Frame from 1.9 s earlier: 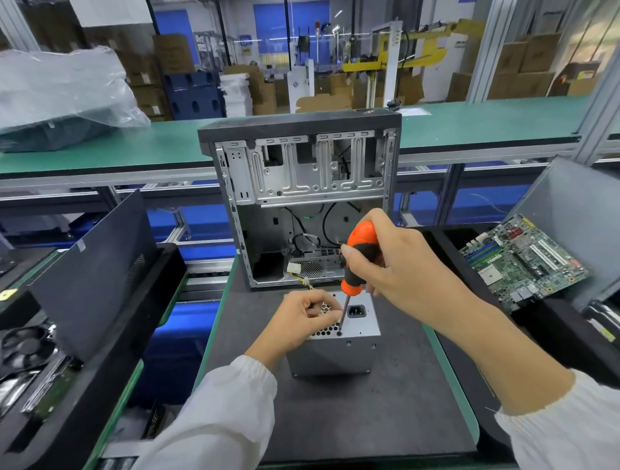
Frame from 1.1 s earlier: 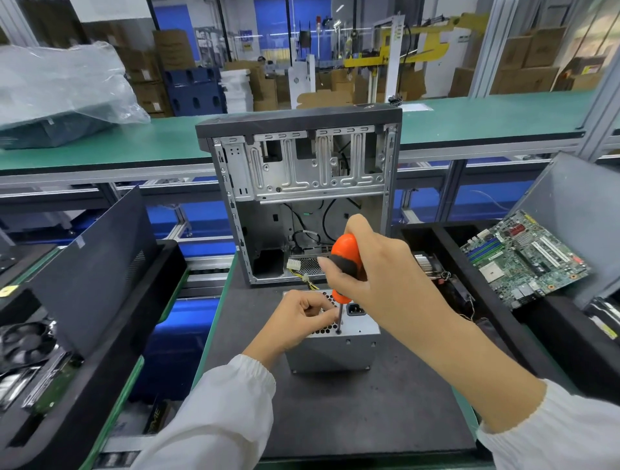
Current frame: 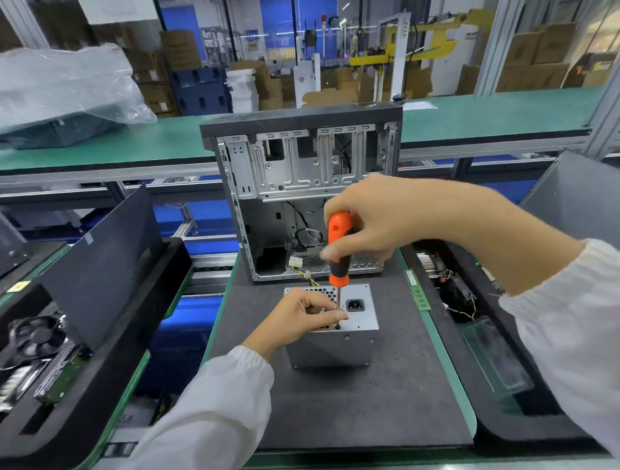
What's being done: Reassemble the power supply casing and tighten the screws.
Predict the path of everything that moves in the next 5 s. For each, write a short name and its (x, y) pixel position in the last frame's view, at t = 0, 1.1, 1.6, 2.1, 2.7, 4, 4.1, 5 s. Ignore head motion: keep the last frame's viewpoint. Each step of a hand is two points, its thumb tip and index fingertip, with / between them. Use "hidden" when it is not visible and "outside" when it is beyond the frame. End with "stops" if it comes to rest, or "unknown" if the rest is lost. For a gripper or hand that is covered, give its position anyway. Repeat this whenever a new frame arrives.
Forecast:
right hand: (317, 252)/(344, 239) (325, 248)/(333, 234) (305, 254)/(354, 226) (326, 271)/(308, 255) (326, 262)/(327, 247) (295, 249)/(336, 223) (298, 236)/(325, 224) (320, 238)/(323, 232)

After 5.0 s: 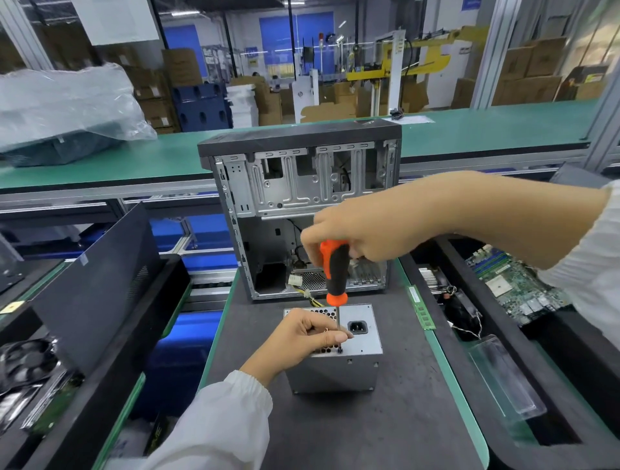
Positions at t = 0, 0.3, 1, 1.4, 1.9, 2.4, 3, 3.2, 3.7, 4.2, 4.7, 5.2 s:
orange and black screwdriver: (337, 289) (335, 285) (332, 290) (339, 293) (341, 290) (318, 261) (288, 284) (288, 291) (291, 290) (290, 296) (276, 289) (272, 294)
left hand: (347, 333)/(352, 337) (349, 333)/(351, 339) (350, 341)/(343, 347) (348, 349)/(343, 345) (346, 352)/(337, 345) (306, 310)/(295, 316) (282, 329)/(275, 346) (294, 330)/(270, 348) (294, 331)/(268, 350) (295, 331)/(269, 351) (295, 331)/(271, 351) (293, 333)/(276, 341)
right hand: (321, 263)/(324, 255) (295, 276)/(342, 247) (293, 273)/(338, 247) (304, 299)/(320, 267) (351, 262)/(326, 277) (311, 250)/(315, 234) (273, 267)/(296, 255) (276, 272)/(299, 261) (280, 275)/(300, 262) (276, 275)/(300, 265) (255, 263)/(282, 254) (259, 284)/(263, 267)

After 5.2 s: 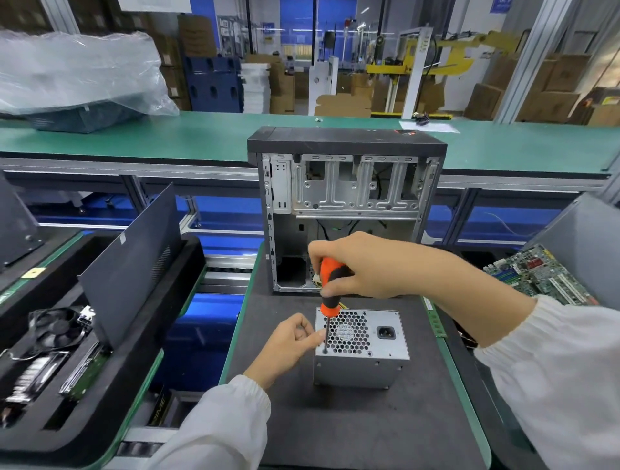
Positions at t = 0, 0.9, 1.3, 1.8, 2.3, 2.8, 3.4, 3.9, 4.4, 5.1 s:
left hand: (324, 331)/(308, 337) (335, 326)/(346, 319) (338, 326)/(344, 321) (333, 321)/(346, 312) (341, 324)/(329, 323) (342, 323)/(345, 316) (340, 325)/(344, 318) (332, 322)/(342, 317) (339, 323)/(330, 321) (330, 335)/(333, 324)
right hand: (319, 290)/(323, 275) (344, 289)/(326, 288) (305, 274)/(343, 268) (308, 297)/(321, 269) (328, 303)/(318, 277) (338, 293)/(322, 298) (344, 279)/(318, 296) (320, 276)/(315, 274) (312, 280)/(329, 273) (320, 275)/(334, 270)

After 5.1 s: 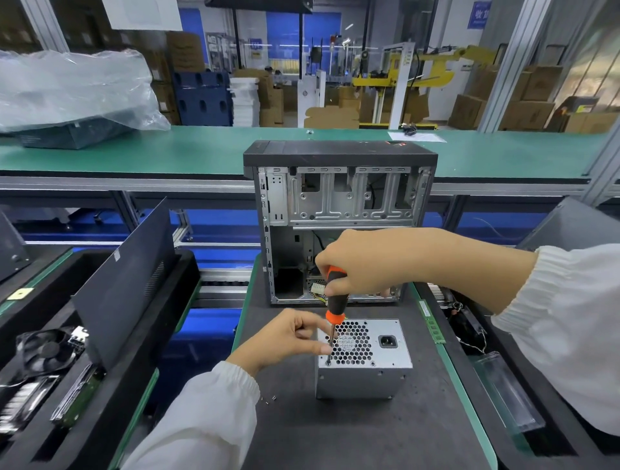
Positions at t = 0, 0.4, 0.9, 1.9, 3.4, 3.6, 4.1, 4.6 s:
orange and black screwdriver: (336, 307) (336, 300) (345, 287) (357, 298) (441, 302) (450, 302) (450, 305) (415, 287)
left hand: (333, 347)/(335, 335) (328, 361)/(329, 349) (336, 359)/(328, 359) (272, 333)/(272, 339) (364, 328)/(346, 295) (401, 385)/(382, 308) (400, 377)/(384, 316) (401, 377)/(383, 316)
right hand: (322, 287)/(336, 281) (322, 274)/(337, 271) (331, 260)/(350, 259) (372, 288)/(372, 299) (453, 279)/(459, 302) (454, 272)/(466, 301) (446, 277)/(469, 306) (398, 261)/(421, 269)

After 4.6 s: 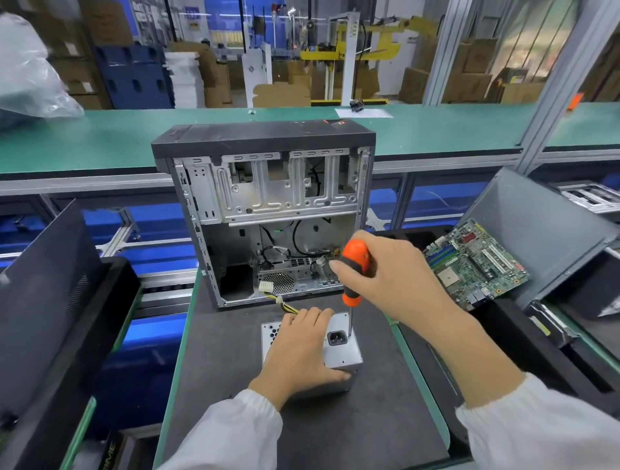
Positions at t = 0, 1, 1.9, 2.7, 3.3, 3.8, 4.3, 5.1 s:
orange and black screwdriver: (353, 287) (364, 270) (357, 288) (358, 287) (360, 290) (362, 286) (366, 289) (358, 285)
left hand: (352, 373)/(333, 310) (351, 373)/(334, 308) (351, 374)/(334, 309) (357, 325)/(363, 294) (363, 308)/(358, 304) (365, 303)/(373, 298) (371, 308)/(371, 305) (359, 306)/(358, 301)
right hand: (333, 260)/(358, 265) (352, 225)/(387, 235) (363, 282)/(342, 280) (358, 283)/(342, 281) (357, 277)/(338, 275) (352, 267)/(349, 259) (330, 256)/(372, 249) (341, 260)/(353, 253)

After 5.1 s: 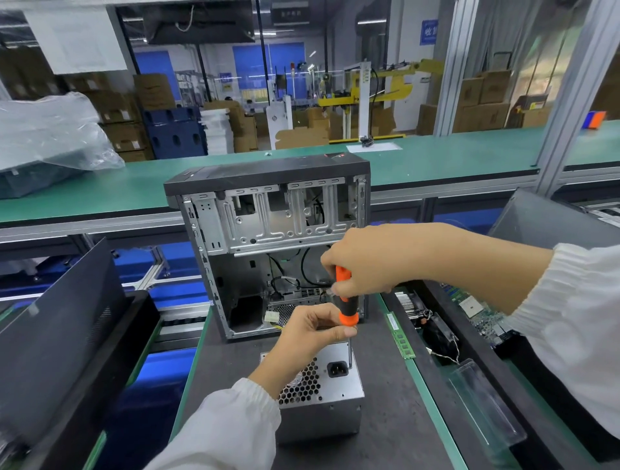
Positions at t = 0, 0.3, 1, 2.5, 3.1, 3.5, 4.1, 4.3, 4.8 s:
orange and black screwdriver: (348, 309) (350, 309) (346, 309) (356, 310) (352, 289) (342, 278) (332, 308) (330, 308) (329, 311)
small metal screw: (350, 367) (350, 367) (350, 367) (349, 368) (342, 349) hidden hidden hidden hidden
left hand: (356, 333)/(355, 329) (365, 333)/(356, 328) (359, 332)/(355, 326) (361, 333)/(366, 329) (346, 361)/(351, 348) (316, 339)/(325, 335) (295, 319)/(311, 318) (293, 319)/(309, 320) (300, 321)/(315, 328)
right hand: (329, 283)/(342, 276) (324, 283)/(357, 270) (332, 291)/(331, 285) (345, 305)/(338, 282) (338, 265)/(350, 261) (329, 251)/(343, 249) (319, 282)/(335, 281) (317, 283)/(332, 280) (302, 287)/(331, 279)

